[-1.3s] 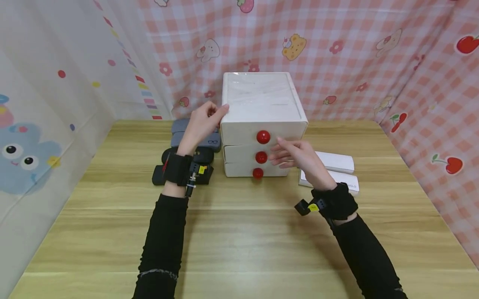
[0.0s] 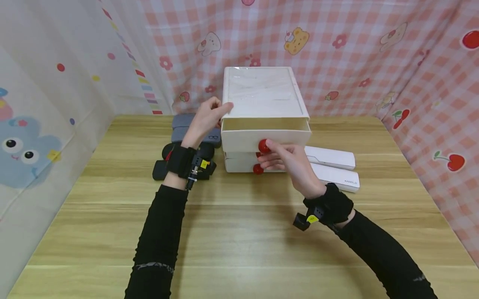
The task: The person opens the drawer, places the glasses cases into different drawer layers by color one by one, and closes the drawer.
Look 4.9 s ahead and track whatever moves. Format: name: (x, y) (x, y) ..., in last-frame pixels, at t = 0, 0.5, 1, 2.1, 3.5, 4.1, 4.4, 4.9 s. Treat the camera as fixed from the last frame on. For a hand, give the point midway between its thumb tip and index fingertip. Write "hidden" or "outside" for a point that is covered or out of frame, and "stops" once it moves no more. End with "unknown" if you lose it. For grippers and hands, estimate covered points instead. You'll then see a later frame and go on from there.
white drawer with red knob: (266, 141) (268, 161) (269, 176) stops
white glasses case with logo: (332, 177) (332, 177) (332, 177) (330, 178) (351, 130) (299, 114) (267, 131) (261, 143)
right hand: (261, 147) (264, 167) (265, 183) (313, 176) (350, 137) (300, 120) (268, 133) (259, 145)

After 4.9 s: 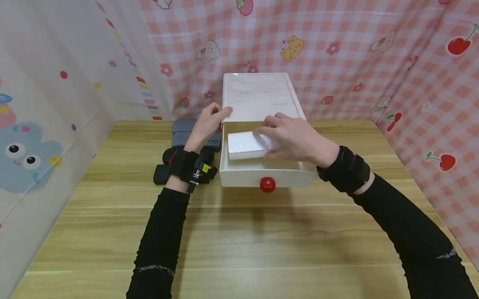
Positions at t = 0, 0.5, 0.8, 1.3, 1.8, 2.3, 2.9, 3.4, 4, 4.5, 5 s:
white glasses case with logo: (260, 145) (260, 148) (261, 148) (260, 147) (261, 144) (262, 134) (262, 130) stops
right hand: (258, 147) (255, 150) (256, 150) (259, 163) (260, 160) (261, 150) (265, 144) (311, 127) (317, 156) (319, 160) (320, 159)

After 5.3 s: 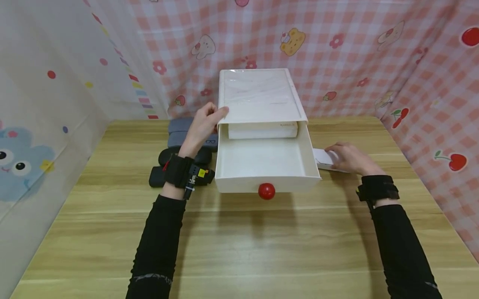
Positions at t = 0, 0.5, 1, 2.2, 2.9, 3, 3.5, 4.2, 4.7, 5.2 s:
white drawer with red knob: (267, 184) (267, 184) (267, 184) (267, 184) (267, 184) (267, 184) (267, 184) (266, 188) (267, 185) (266, 163)
white glasses case with angled flap: (329, 160) (328, 149) (347, 130) (270, 136) (260, 158) stops
right hand: (323, 159) (331, 151) (349, 135) (280, 137) (264, 157) (264, 158) (265, 160) (262, 189) (262, 186) (261, 166)

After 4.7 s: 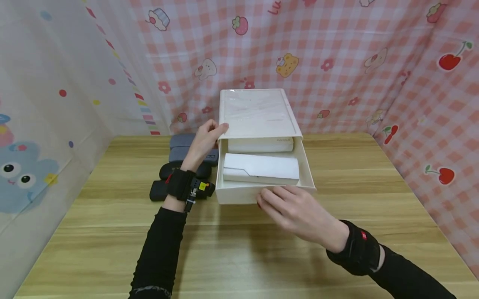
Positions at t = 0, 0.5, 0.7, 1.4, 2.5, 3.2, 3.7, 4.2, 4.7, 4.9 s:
white drawer with red knob: (265, 195) (264, 174) (262, 165) (260, 149) stops
left hand: (222, 130) (223, 131) (222, 130) (222, 131) (252, 170) (258, 167) (260, 168) (260, 168) (261, 169) (261, 172)
right hand: (261, 196) (259, 177) (256, 167) (254, 151) (282, 111) (277, 113) stops

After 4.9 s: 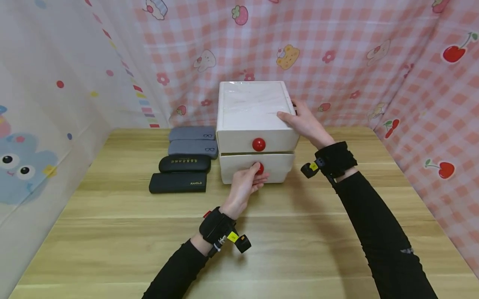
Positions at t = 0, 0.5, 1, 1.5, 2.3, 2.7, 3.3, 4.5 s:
white drawer with red knob: (257, 164) (259, 175) (259, 190) (260, 202) (260, 209) stops
left hand: (260, 166) (261, 178) (262, 192) (263, 203) (263, 223) (208, 218) (188, 182) (183, 177)

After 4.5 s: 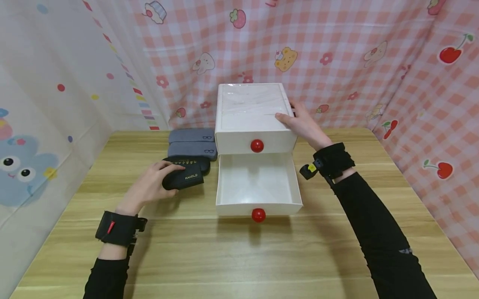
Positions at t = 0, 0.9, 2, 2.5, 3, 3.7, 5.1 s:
black rectangular glasses case: (177, 178) (238, 167) (259, 179) (255, 179) (254, 178) (253, 170) (251, 163)
left hand: (182, 179) (242, 170) (263, 180) (259, 181) (261, 189) (260, 188) (194, 162)

